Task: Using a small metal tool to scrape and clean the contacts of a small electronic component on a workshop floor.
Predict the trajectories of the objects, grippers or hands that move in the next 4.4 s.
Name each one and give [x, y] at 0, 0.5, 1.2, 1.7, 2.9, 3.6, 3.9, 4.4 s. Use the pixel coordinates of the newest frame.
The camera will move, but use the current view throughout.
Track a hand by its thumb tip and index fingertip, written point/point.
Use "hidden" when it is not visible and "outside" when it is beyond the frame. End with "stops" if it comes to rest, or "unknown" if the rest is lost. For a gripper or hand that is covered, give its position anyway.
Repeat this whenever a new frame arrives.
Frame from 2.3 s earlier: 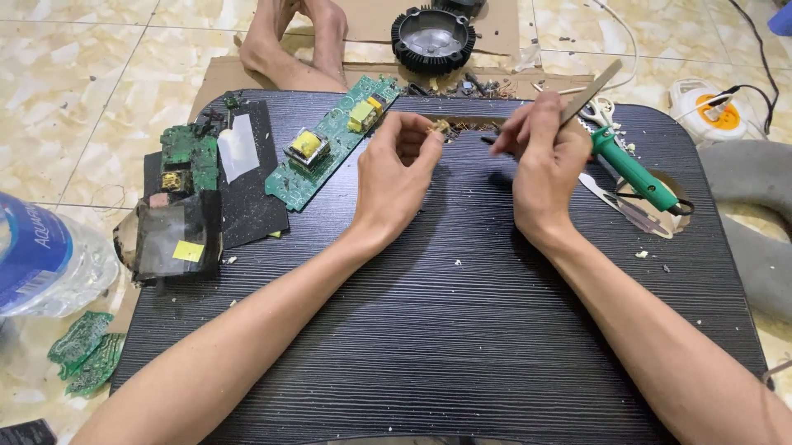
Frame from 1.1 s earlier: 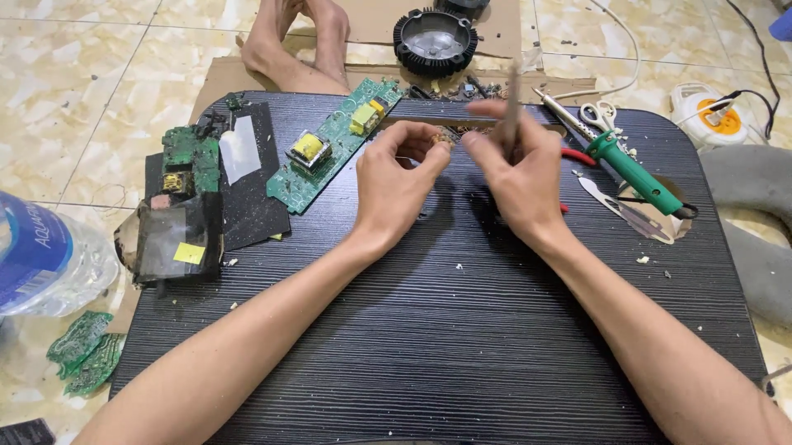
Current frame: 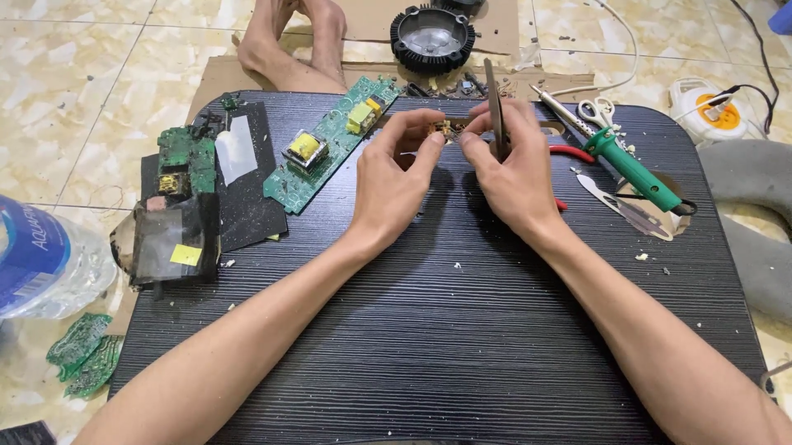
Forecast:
metal tweezers: [496, 111] [478, 123] [457, 128] [545, 103] [512, 122] [521, 123] [517, 125] [535, 120]
left hand: [439, 136]/[444, 116] [442, 136]/[438, 118] [449, 143]/[429, 120] [447, 147]/[438, 124] [450, 154]/[451, 128] [450, 150]/[445, 127] [452, 144]/[446, 129] [449, 139]/[440, 128]
right hand: [463, 137]/[465, 132] [456, 145]/[454, 136] [452, 159]/[449, 149] [535, 89]/[499, 102] [478, 131]/[482, 115] [476, 134]/[483, 117] [483, 132]/[490, 115] [496, 117]/[503, 104]

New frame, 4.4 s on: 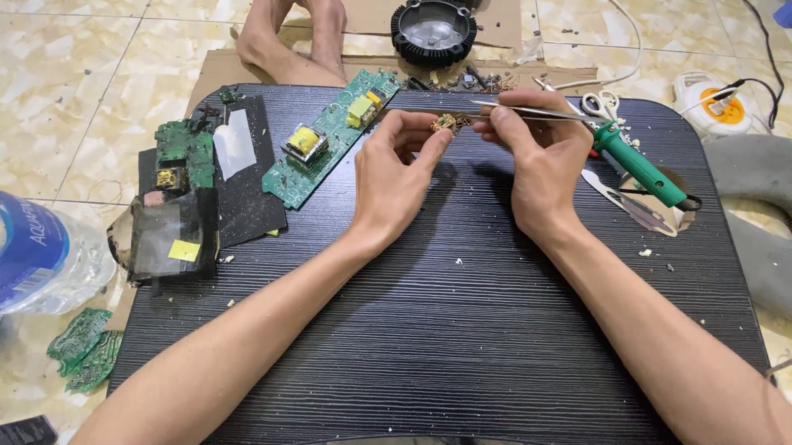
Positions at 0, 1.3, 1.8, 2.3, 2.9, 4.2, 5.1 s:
metal tweezers: [535, 112] [550, 112] [534, 116] [570, 113] [504, 109] [521, 108] [457, 139]
right hand: [495, 111]/[502, 97] [510, 101]/[514, 92] [489, 105]/[498, 91] [532, 93]/[518, 99] [466, 133]/[456, 120] [488, 120]/[479, 101] [442, 168]/[433, 162]

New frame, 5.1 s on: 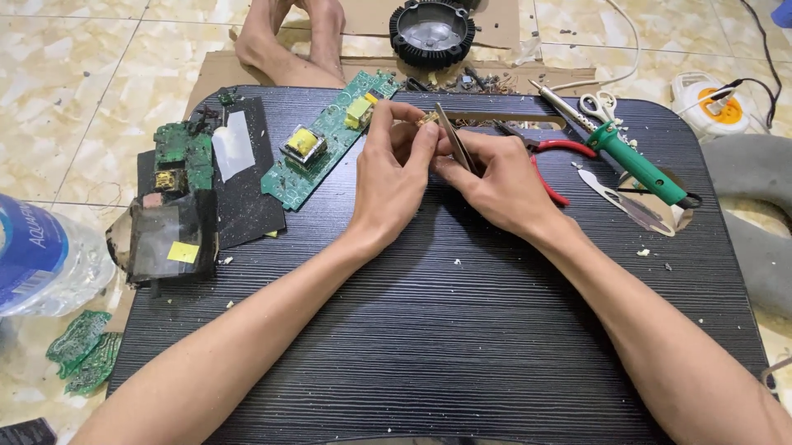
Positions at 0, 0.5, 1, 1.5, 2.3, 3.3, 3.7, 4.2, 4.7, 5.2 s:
metal tweezers: [455, 140] [482, 127] [513, 129] [514, 125] [492, 131] [507, 137] [516, 117] [508, 113] stops
small yellow copper-wound transformer: [429, 121] [434, 118] [439, 123] [438, 126] [447, 123] [440, 125] [442, 131] stops
left hand: [431, 127]/[425, 117] [443, 131]/[427, 115] [441, 134]/[435, 114] [437, 132]/[435, 114] [446, 143]/[435, 112] [444, 134]/[438, 115] [443, 142]/[439, 124] stops
right hand: [440, 169]/[431, 162] [456, 161]/[448, 133] [516, 93]/[472, 117] [557, 81]/[503, 103] [463, 131]/[455, 112] [496, 99]/[477, 100] [504, 100]/[504, 105] [481, 117]/[489, 108] [476, 119]/[489, 108] [475, 118]/[490, 108]

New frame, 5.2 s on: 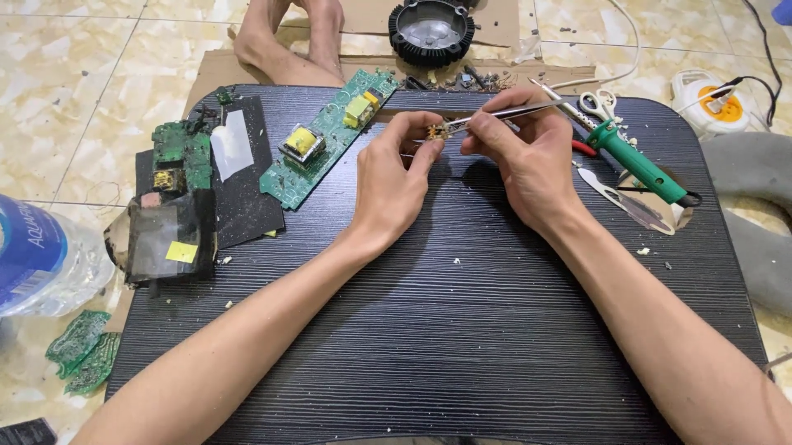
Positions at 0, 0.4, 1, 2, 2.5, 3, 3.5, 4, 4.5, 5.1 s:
metal tweezers: [502, 114] [506, 115] [506, 113] [512, 124] [520, 124] [521, 123] [541, 120] [495, 116] [494, 117] [487, 123]
left hand: [437, 141]/[441, 118] [438, 143]/[442, 121] [442, 142]/[444, 121] [440, 138]/[439, 121] [440, 134]/[436, 122] [446, 139]/[442, 129] [440, 137]/[440, 120] [449, 140]/[448, 127] [446, 137]/[444, 128] [448, 145]/[446, 135]
right hand: [474, 116]/[489, 105] [473, 119]/[488, 109] [476, 116]/[489, 105] [471, 124]/[491, 110] [472, 113]/[494, 111] [474, 113]/[492, 111] [503, 118]/[495, 129] [461, 134]/[461, 131] [458, 128]/[459, 117] [452, 139]/[452, 137]

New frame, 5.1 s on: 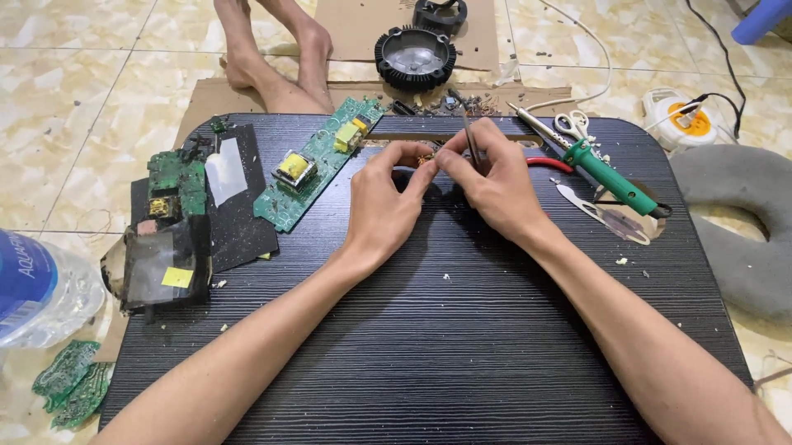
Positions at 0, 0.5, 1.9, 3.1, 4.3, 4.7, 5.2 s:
metal tweezers: [471, 143] [465, 140] [495, 134] [454, 153] [476, 139] [495, 131] [474, 146]
small yellow copper-wound transformer: [427, 161] [425, 159] [423, 158] [426, 162] [434, 177] [436, 175] [416, 148]
left hand: [435, 164]/[433, 155] [434, 163]/[431, 155] [430, 162]/[427, 154] [433, 165]/[430, 158] [447, 182]/[442, 177] [447, 181]/[442, 175] [417, 151]/[416, 138]
right hand: [439, 159]/[439, 156] [439, 153]/[434, 144] [472, 136]/[466, 131] [444, 153]/[431, 137] [459, 137]/[454, 138] [474, 130]/[468, 135] [455, 143]/[452, 139]

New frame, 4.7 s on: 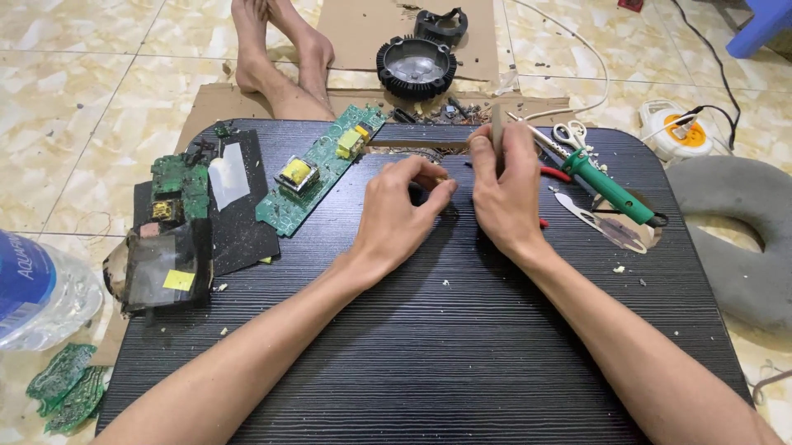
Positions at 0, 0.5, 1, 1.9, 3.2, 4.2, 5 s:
metal tweezers: [499, 138] [477, 152] [472, 158] [467, 151] [495, 142] [476, 145] [484, 139]
small yellow copper-wound transformer: [439, 180] [421, 153] [424, 158] [419, 148] [423, 150] [439, 145] [445, 142]
left hand: [450, 186]/[446, 180] [422, 156]/[420, 144] [428, 168]/[431, 150] [419, 148]/[420, 138] [429, 154]/[424, 141] [424, 159]/[433, 160] [422, 158]/[432, 161]
right hand: [478, 137]/[472, 141] [459, 149]/[456, 145] [441, 146]/[439, 145] [445, 155]/[443, 149] [454, 157]/[456, 139] [443, 160]/[446, 141] [450, 152]/[454, 136]

